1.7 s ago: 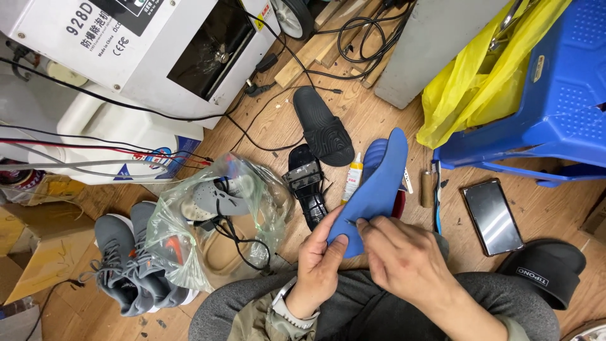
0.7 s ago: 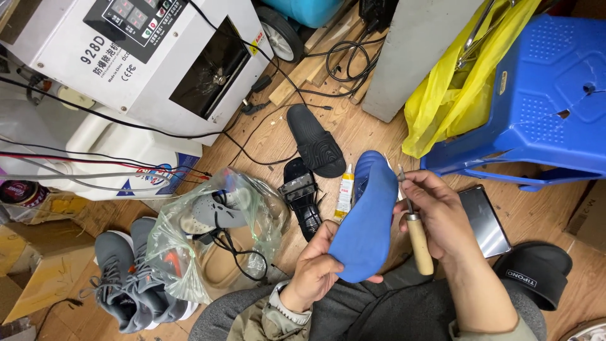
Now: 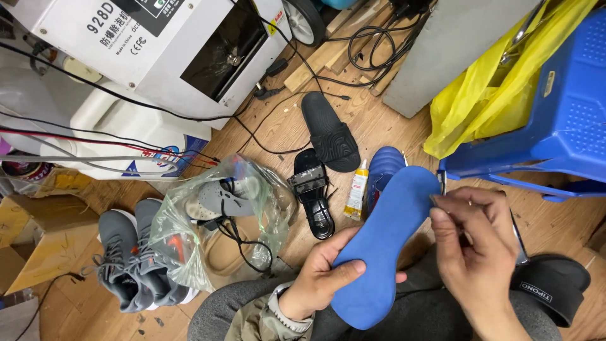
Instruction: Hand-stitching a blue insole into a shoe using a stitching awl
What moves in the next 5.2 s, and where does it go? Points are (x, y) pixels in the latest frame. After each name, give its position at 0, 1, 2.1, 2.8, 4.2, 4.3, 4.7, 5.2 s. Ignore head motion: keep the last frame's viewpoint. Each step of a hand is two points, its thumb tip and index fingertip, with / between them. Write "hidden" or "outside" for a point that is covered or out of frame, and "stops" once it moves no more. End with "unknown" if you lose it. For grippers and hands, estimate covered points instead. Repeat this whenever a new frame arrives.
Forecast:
blue insole: (383, 242) (372, 260) (374, 260) (374, 253) (371, 248) (368, 249) (368, 247) (368, 244)
stitching awl with pale wooden handle: (466, 220) (439, 208) (433, 216) (441, 210) (418, 248) (418, 250) (415, 246) (415, 245)
left hand: (361, 266)/(381, 226) (367, 264)/(373, 232) (368, 260)/(372, 227) (367, 257)/(371, 226) (365, 253)/(366, 221) stops
right hand: (439, 211)/(439, 200) (406, 218)/(387, 227) (399, 222)/(377, 230) (411, 210)/(391, 217) (380, 246)/(377, 239) (378, 251)/(373, 241) (377, 244)/(371, 235) (377, 243)/(373, 231)

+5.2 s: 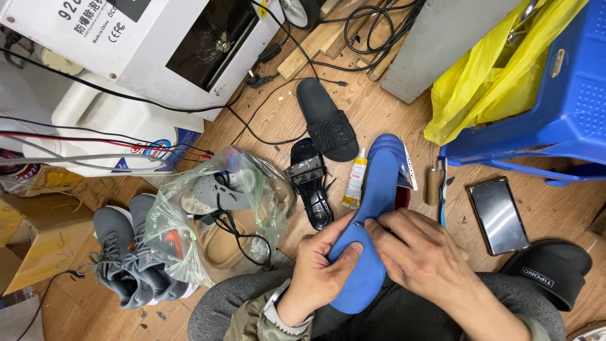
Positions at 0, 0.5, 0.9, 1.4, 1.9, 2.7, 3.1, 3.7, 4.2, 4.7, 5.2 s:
blue insole: (365, 239) (362, 240) (360, 239) (360, 237) (364, 231) (360, 234) (361, 231) (360, 233) (361, 233) (371, 230) (370, 220)
right hand: (373, 238)/(369, 226) (369, 238)/(367, 232) (369, 239)/(364, 229) (371, 240)/(364, 227) (374, 234)/(369, 222) (372, 240)/(366, 229) (372, 235)/(367, 224) (372, 237)/(365, 227) (374, 235)/(368, 229) (382, 221)/(384, 221) (374, 240)/(369, 232)

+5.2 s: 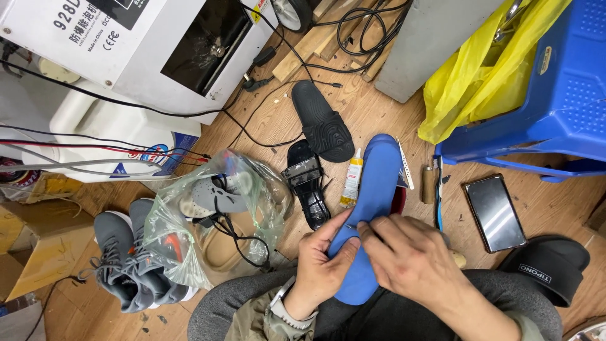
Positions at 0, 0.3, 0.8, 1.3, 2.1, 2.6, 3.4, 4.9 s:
blue insole: (365, 218) (369, 216) (373, 231) (359, 245) (360, 248) (358, 242) (358, 244) (354, 240)
stitching awl with pale wooden handle: (407, 243) (412, 246) (439, 223) (426, 245) (425, 241) (420, 239) (424, 246) (406, 253)
left hand: (358, 240)/(353, 208) (360, 242)/(357, 211) (366, 264)/(362, 244) (323, 233)/(366, 212) (328, 250)/(373, 212) (330, 254)/(373, 208) (334, 244)/(368, 205) (323, 235)/(360, 207)
right hand: (368, 238)/(363, 230) (372, 241)/(367, 232) (404, 213)/(403, 208) (390, 238)/(381, 226) (387, 239)/(379, 233) (386, 232)/(374, 226) (379, 244)/(378, 245) (368, 250)/(361, 245)

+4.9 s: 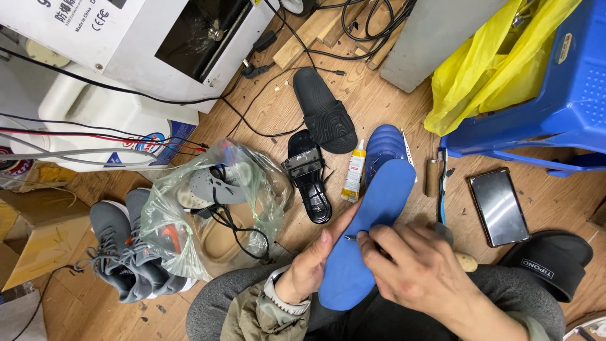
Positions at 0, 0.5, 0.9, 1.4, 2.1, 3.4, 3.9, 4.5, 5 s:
stitching awl with pale wooden handle: (411, 251) (407, 245) (409, 246) (421, 241) (411, 248) (463, 212) (436, 236) (418, 242) (421, 240)
left hand: (325, 231)/(364, 202) (323, 230)/(364, 203) (325, 227)/(364, 203) (329, 229)/(368, 198) (324, 232)/(362, 200) (317, 226)/(377, 205) (315, 214)/(374, 201) (315, 216)/(362, 204) (317, 218)/(365, 203)
right hand: (371, 246)/(364, 241) (368, 242)/(365, 240) (372, 243)/(365, 239) (384, 236)/(373, 224) (373, 246)/(364, 240) (429, 189)/(426, 184) (388, 227)/(378, 219) (368, 238)/(363, 226) (371, 234)/(366, 226)

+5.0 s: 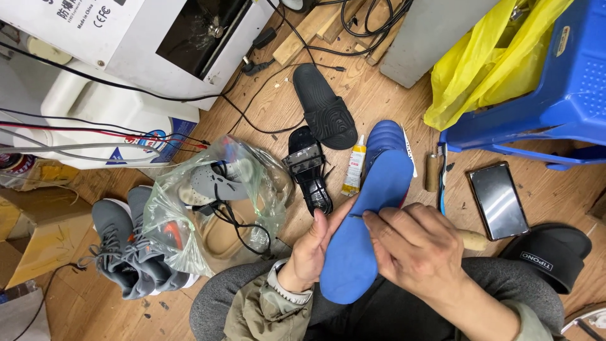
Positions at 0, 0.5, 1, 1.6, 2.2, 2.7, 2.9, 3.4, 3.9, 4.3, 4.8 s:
blue insole: (358, 229) (356, 230) (358, 227) (354, 227) (358, 224) (351, 227) (350, 229) (363, 226) (372, 235) (369, 226) (353, 223)
stitching awl with pale wooden handle: (420, 229) (415, 234) (417, 229) (413, 232) (416, 228) (405, 228) (406, 229) (431, 222) (474, 197) (464, 178) (452, 185)
left hand: (318, 210)/(366, 196) (317, 211)/(365, 198) (318, 211)/(365, 196) (317, 212)/(363, 197) (318, 213)/(363, 198) (318, 211)/(364, 196) (318, 212)/(364, 196) (321, 213)/(367, 193) (329, 230)/(383, 200) (319, 222)/(381, 195) (298, 222)/(363, 194)
right hand: (371, 223)/(366, 217) (367, 233)/(361, 221) (370, 221)/(365, 215) (366, 231)/(361, 219) (368, 226)/(363, 215) (360, 230)/(355, 220) (360, 232)/(355, 223) (379, 215)/(377, 211) (423, 174)/(417, 171) (435, 162)/(433, 164) (421, 171)/(420, 167)

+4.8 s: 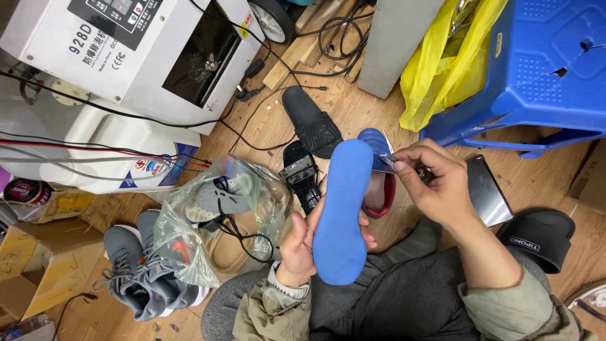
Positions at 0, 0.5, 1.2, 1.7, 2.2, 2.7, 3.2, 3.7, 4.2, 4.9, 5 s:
blue insole: (343, 212) (342, 221) (341, 219) (339, 220) (337, 215) (337, 217) (338, 217) (339, 217) (337, 215) (343, 225) (343, 227)
stitching awl with pale wooden handle: (422, 170) (407, 193) (416, 181) (416, 187) (412, 190) (408, 192) (408, 193) (407, 186) (402, 194) (418, 162) (419, 165)
left hand: (294, 215)/(349, 187) (350, 226)/(363, 226) (351, 221)/(361, 232) (349, 221)/(359, 233) (347, 218)/(357, 231) (345, 219)/(357, 231) (346, 219)/(358, 232) (348, 219)/(358, 233) (346, 216)/(356, 231) (319, 213)/(364, 227) (318, 212)/(365, 230)
right hand: (395, 161)/(394, 158) (381, 185)/(378, 183) (393, 190)/(373, 194) (393, 193)/(370, 192) (393, 193)/(371, 192) (389, 196)/(366, 193) (387, 198)/(366, 194) (388, 192)/(371, 190) (384, 199)/(365, 197) (391, 171)/(376, 178) (390, 175)/(375, 184)

